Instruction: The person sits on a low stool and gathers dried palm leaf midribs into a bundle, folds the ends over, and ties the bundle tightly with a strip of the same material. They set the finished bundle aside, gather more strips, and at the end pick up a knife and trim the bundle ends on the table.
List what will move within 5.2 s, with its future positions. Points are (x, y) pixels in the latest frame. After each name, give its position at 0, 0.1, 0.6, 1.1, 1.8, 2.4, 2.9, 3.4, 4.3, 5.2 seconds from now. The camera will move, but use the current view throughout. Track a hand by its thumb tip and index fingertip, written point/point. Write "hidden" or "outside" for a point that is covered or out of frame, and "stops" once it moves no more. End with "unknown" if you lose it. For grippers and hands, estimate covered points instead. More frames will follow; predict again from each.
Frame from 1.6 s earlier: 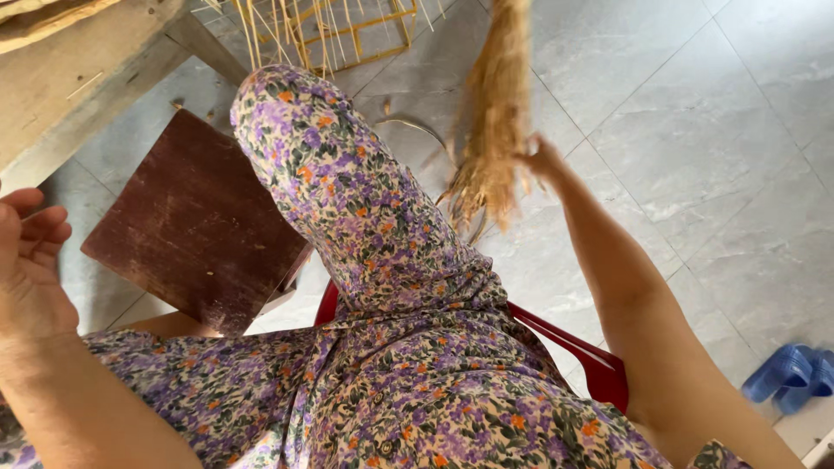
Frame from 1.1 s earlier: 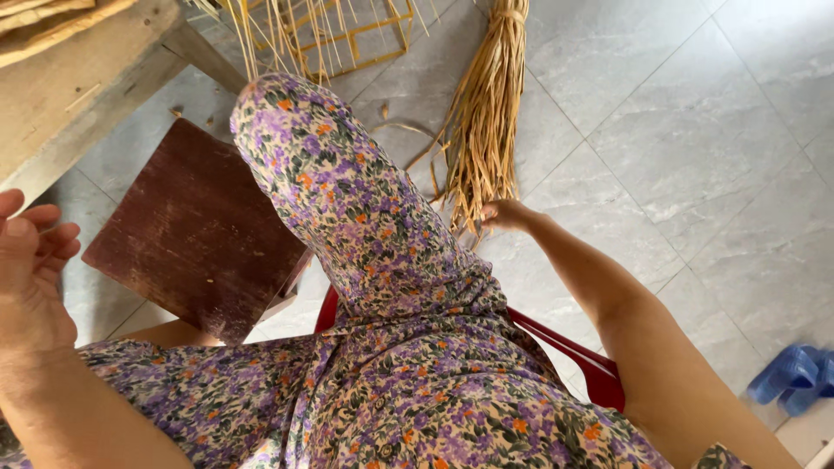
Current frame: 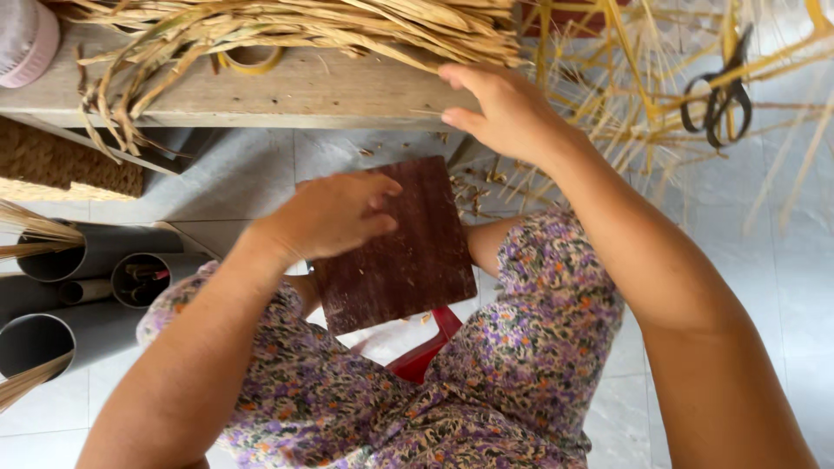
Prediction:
bunch of dried palm strips: hidden hidden hidden outside outside (238, 45) (355, 99) (401, 149) (347, 181) (369, 218)
left hand: (388, 227)/(390, 192) (395, 248)/(397, 210) (408, 274)/(404, 237) (402, 259)/(401, 220) (382, 163)/(376, 133) (245, 5)/(250, 15) (405, 126)/(350, 68) (442, 181)/(427, 162) (313, 137)/(319, 136) (333, 214)/(320, 169)
right hand: (451, 117)/(450, 67) (418, 78)/(427, 4) (391, 38)/outside (407, 26)/outside (378, 12)/outside (299, 143)/(301, 72) (360, 187)/(372, 155) (398, 201)/(404, 184) (377, 236)/(376, 192) (448, 208)/(441, 201)

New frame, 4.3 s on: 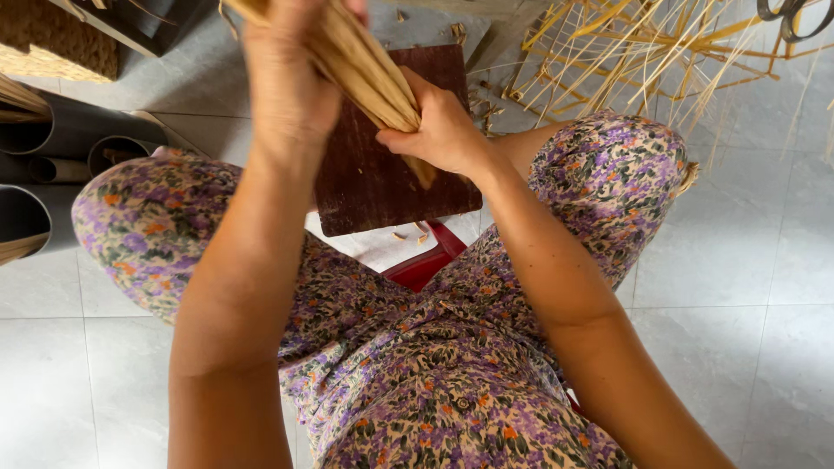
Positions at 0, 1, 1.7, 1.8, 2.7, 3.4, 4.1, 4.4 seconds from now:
bunch of dried palm strips: (349, 63) (371, 125) (371, 136) (367, 142) (361, 147) (360, 143) (367, 142) (367, 142)
left hand: outside (331, 112)/(318, 55) (380, 154)/(383, 112) (378, 159)/(380, 121) (397, 159)/(404, 109) (395, 180)/(401, 119) (389, 134)/(393, 79) (386, 92)/(383, 38)
right hand: (379, 136)/(381, 84) (457, 124)/(449, 115) (431, 141)/(420, 114) (429, 148)/(417, 124) outside outside outside outside

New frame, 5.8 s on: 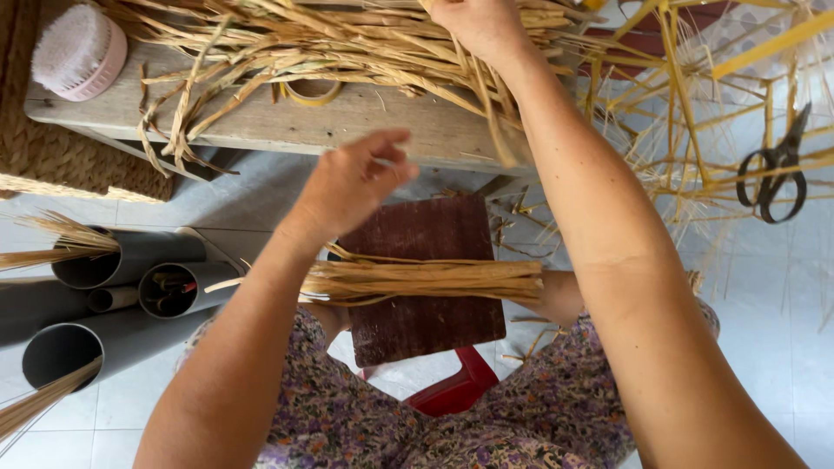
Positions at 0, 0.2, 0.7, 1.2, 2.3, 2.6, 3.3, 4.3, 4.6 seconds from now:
bunch of dried palm strips: (404, 279) (404, 279) (404, 279) (404, 279) (404, 279) (404, 279) (404, 279) (410, 266) (411, 262)
bunch of dried palm strips: hidden hidden (388, 86) (461, 127) (443, 159) (316, 169) (390, 243) (345, 266) hidden
left hand: (410, 171)/(404, 136) (405, 123)/(389, 91) (389, 50)/(383, 41) (524, 156)/(496, 138) (474, 151)/(466, 153) unknown

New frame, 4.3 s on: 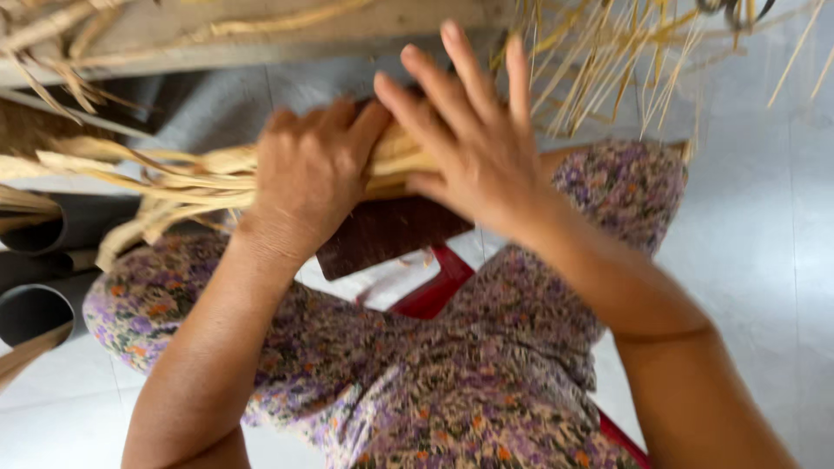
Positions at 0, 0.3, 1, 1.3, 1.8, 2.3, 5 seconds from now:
bunch of dried palm strips: (357, 173) (360, 169) (329, 193) (331, 191) (340, 189) (341, 193) (347, 185)
bunch of dried palm strips: hidden hidden hidden hidden outside outside (367, 65)
left hand: (365, 133)/(376, 103) (393, 173)/(403, 116) (398, 211)/(404, 157) (398, 220)/(402, 143) (396, 188)/(389, 135) (414, 191)/(408, 151) (350, 26)/(330, 21)
right hand: (405, 172)/(401, 86) (464, 157)/(468, 120) (447, 212)/(438, 148) (450, 212)/(440, 150) (400, 43)/(380, 19) outside (357, 126)/(366, 96)

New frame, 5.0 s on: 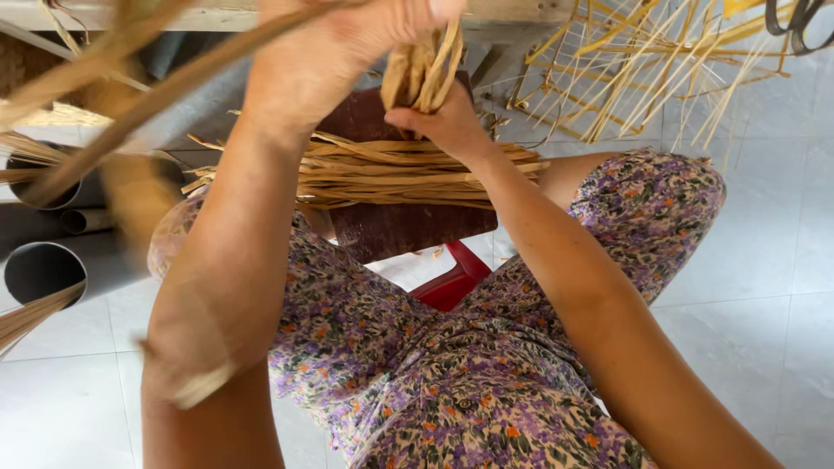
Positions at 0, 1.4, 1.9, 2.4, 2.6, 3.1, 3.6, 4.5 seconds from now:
bunch of dried palm strips: (371, 172) (371, 172) (368, 172) (364, 165) (355, 177) (363, 179) (367, 173) (370, 172)
bunch of dried palm strips: (417, 52) (278, 65) (366, 154) hidden hidden hidden hidden hidden
right hand: (390, 112)/(401, 81) (460, 123)/(475, 100) (437, 169)/(446, 121) (438, 204)/(450, 134) (444, 207)/(448, 155) (465, 218)/(461, 141) outside outside

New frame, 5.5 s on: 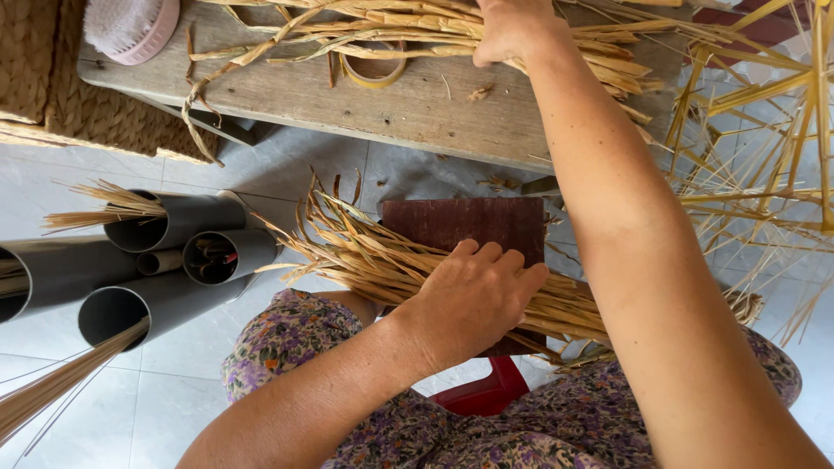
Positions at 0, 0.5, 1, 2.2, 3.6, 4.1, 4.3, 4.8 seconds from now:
bunch of dried palm strips: (430, 280) (454, 296) stops
bunch of dried palm strips: (437, 26) (434, 11) hidden (510, 135) (428, 111) (475, 155) (496, 180) (352, 226)
left hand: (518, 298)/(523, 280) (505, 267)/(510, 224) (495, 127)/(470, 57) (565, 206)/(549, 159) (454, 78)/(461, 87) (543, 187)/(533, 167) unknown
right hand: (481, 61)/(484, 15) (478, 26)/(492, 8) unknown

